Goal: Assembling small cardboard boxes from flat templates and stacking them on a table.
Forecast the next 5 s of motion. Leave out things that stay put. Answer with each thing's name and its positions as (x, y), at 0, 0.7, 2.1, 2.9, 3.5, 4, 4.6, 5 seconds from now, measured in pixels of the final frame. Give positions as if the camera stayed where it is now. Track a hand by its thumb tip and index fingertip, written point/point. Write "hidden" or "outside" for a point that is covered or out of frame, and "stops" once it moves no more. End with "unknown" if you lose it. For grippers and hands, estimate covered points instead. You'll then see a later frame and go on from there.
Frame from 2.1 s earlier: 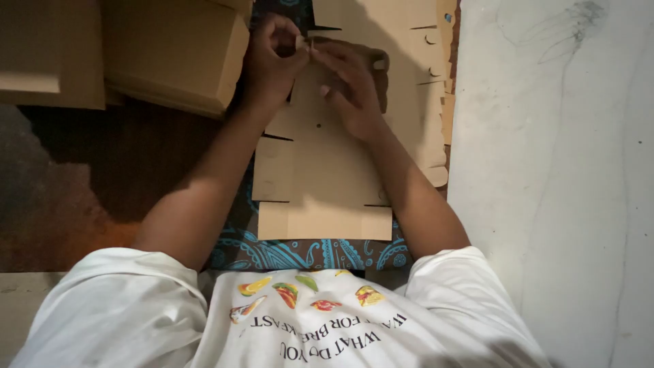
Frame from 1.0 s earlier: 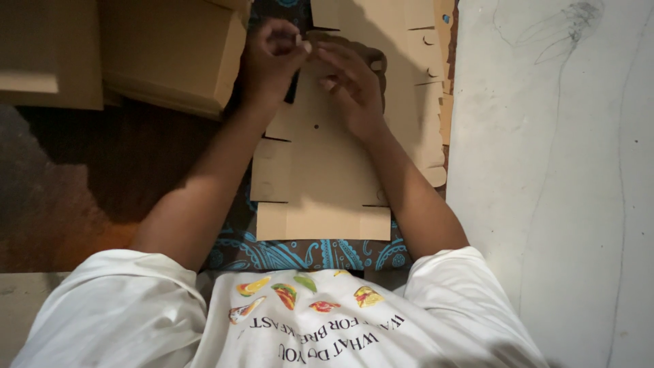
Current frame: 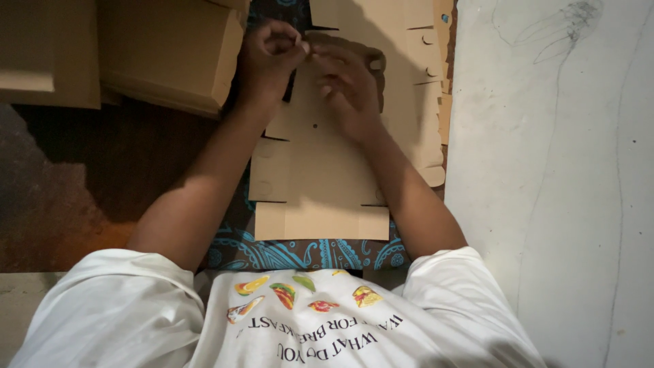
brown cardboard clamshell box template: (320, 134) (323, 138) (322, 138) (321, 139) (321, 136) (321, 139) (328, 110) (335, 103)
left hand: (306, 46)/(299, 40) (305, 44)/(302, 36) (301, 36)/(300, 40) (306, 40)/(309, 53) (307, 43)/(308, 47) (303, 38)/(303, 34) (306, 19)/outside (347, 180)/(359, 140)
right hand: (327, 83)/(313, 59) (327, 78)/(315, 51) (321, 79)/(317, 40) (315, 77)/(308, 55) (321, 86)/(314, 48) (317, 83)/(315, 25) (443, 53)/(452, 22) (394, 97)/(390, 81)

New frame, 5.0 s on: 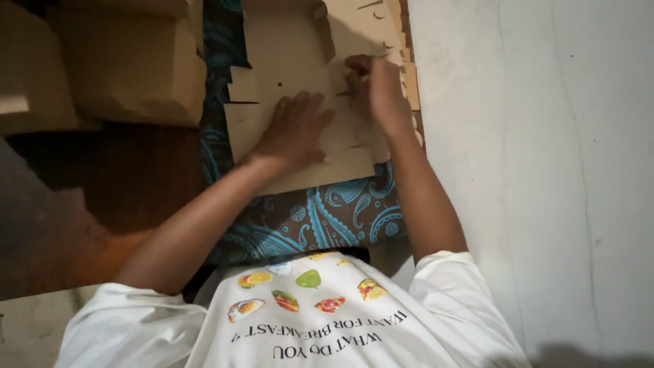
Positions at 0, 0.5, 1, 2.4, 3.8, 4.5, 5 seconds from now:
brown cardboard clamshell box template: (298, 90) (298, 85) (298, 82) (300, 80) (311, 79) (315, 83) (314, 85)
left hand: (325, 161)/(328, 120) (319, 119)/(344, 93) (326, 132)/(343, 93) (337, 144)/(347, 99) (278, 106)/(275, 91) (256, 101)/(242, 81) (270, 97)/(260, 90)
right hand: (351, 73)/(346, 59) (339, 105)/(347, 69) (355, 99)/(354, 80) (355, 94)/(351, 81) (283, 108)/(273, 82) (286, 104)/(286, 91) (282, 104)/(279, 94)

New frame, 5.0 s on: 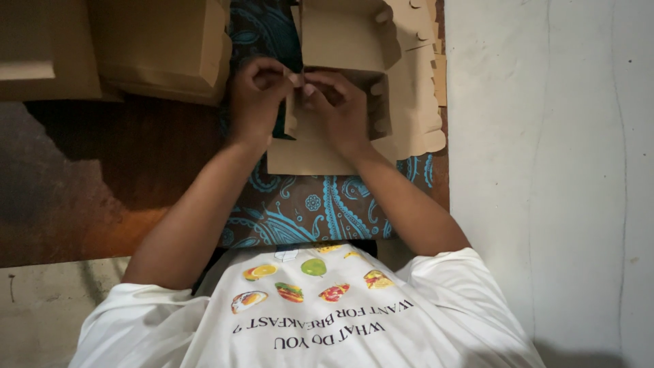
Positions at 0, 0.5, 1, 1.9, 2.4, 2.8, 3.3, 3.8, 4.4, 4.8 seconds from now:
brown cardboard clamshell box template: (342, 71) (339, 69) (339, 58) (330, 52) (327, 45) (329, 43) (330, 44) (329, 42) (326, 39) (334, 31)
left hand: (295, 80)/(285, 71) (296, 75)/(301, 68) (337, 96)/(326, 83) (378, 97)/(368, 103) (368, 115)/(368, 89) (367, 113)/(369, 90) (369, 112)/(373, 92) (369, 107)/(374, 82) (278, 86)/(273, 96) (285, 88)/(286, 90)
right hand: (308, 88)/(305, 77) (301, 90)/(295, 86) (381, 99)/(383, 74) (385, 93)/(383, 67) (384, 97)/(383, 69) (385, 93)/(383, 72) (381, 100)/(375, 79) (368, 96)/(372, 80) (290, 119)/(298, 124) (319, 98)/(329, 109)

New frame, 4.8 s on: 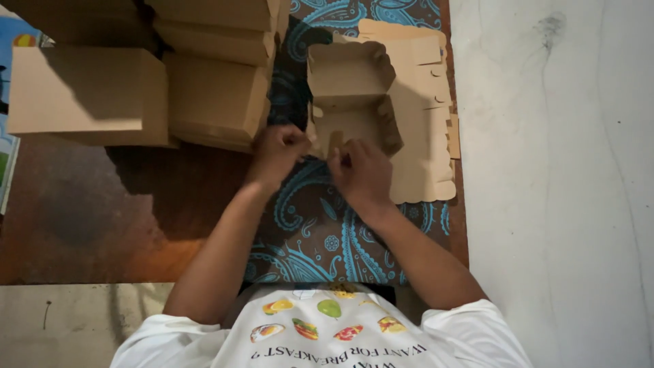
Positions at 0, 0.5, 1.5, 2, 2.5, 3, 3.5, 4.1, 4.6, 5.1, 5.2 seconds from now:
brown cardboard clamshell box template: (352, 98) (356, 99) (365, 103) (364, 103) (353, 108) (343, 112) (356, 117) (360, 112) (360, 113) (355, 134) (354, 135)
left hand: (309, 142)/(310, 144) (325, 142)/(324, 146) (322, 143)/(325, 141) (323, 143)/(328, 142) (315, 142)/(311, 140) (320, 155)/(309, 171) (316, 160)/(312, 157) (317, 106)/(314, 77) (321, 110)/(326, 76) (321, 159)/(324, 123) (321, 160)/(324, 127)
right hand: (337, 151)/(345, 160) (332, 156)/(326, 139) (332, 154)/(332, 151) (336, 155)/(336, 149) (332, 165)/(328, 150) (387, 111)/(389, 105) (396, 112)/(389, 120) (399, 120)/(417, 92) (398, 134)/(407, 98) (393, 163)/(388, 126) (389, 165)/(384, 129)

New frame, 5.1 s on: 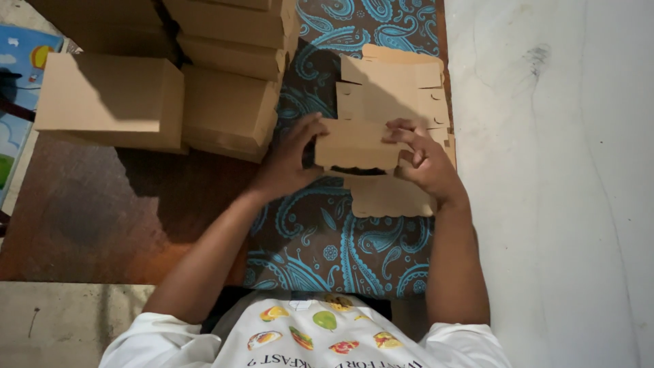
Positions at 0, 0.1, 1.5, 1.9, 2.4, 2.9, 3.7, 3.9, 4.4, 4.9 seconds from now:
brown cardboard clamshell box template: (357, 146) (356, 147) (348, 152) (343, 144) (359, 137) (259, 131) (226, 84) stops
left hand: (324, 169)/(328, 135) (324, 169)/(328, 138) (328, 189)/(321, 150) (332, 171)/(319, 141) (338, 162)/(345, 152) (246, 154)/(242, 155) (228, 119)/(161, 74) (206, 110)/(165, 81) (299, 200)/(297, 203) (284, 199)/(283, 200)
right hand: (392, 175)/(388, 140) (388, 177)/(384, 143) (370, 197)/(371, 152) (345, 181)/(368, 148) (368, 184)/(389, 136) (425, 176)/(447, 102) (379, 168)/(398, 114) (401, 148)/(427, 107) (369, 223)/(355, 168) (385, 177)/(384, 172)

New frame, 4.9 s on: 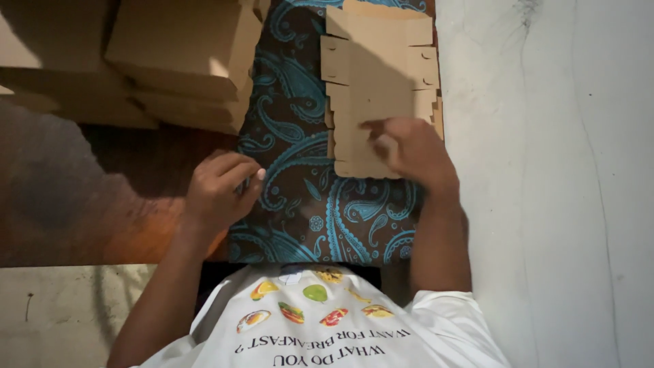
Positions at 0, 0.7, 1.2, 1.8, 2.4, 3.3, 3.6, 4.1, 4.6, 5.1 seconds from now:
flat brown cardboard box template: (380, 96) (430, 81) (399, 156) (323, 70) (335, 63) (338, 92) (338, 123) (331, 138) (325, 149) (325, 151)
left hand: (262, 170)/(260, 171) (265, 186)/(263, 188) (222, 147)/(274, 151) (279, 142)/(284, 126) (288, 116)/(281, 99) (294, 137)/(296, 133) (323, 159)/(305, 141) (364, 139)/(374, 108) (360, 137)/(362, 108) (361, 141)/(367, 91)
right hand: (367, 143)/(366, 138) (472, 99)/(457, 90) (548, 76)/(541, 75) (401, 83)/(424, 49) (394, 120)/(387, 72) (390, 114)/(382, 91) (385, 140)/(371, 123) (391, 89)/(395, 60) (386, 90)/(381, 53) (380, 92)/(370, 74)

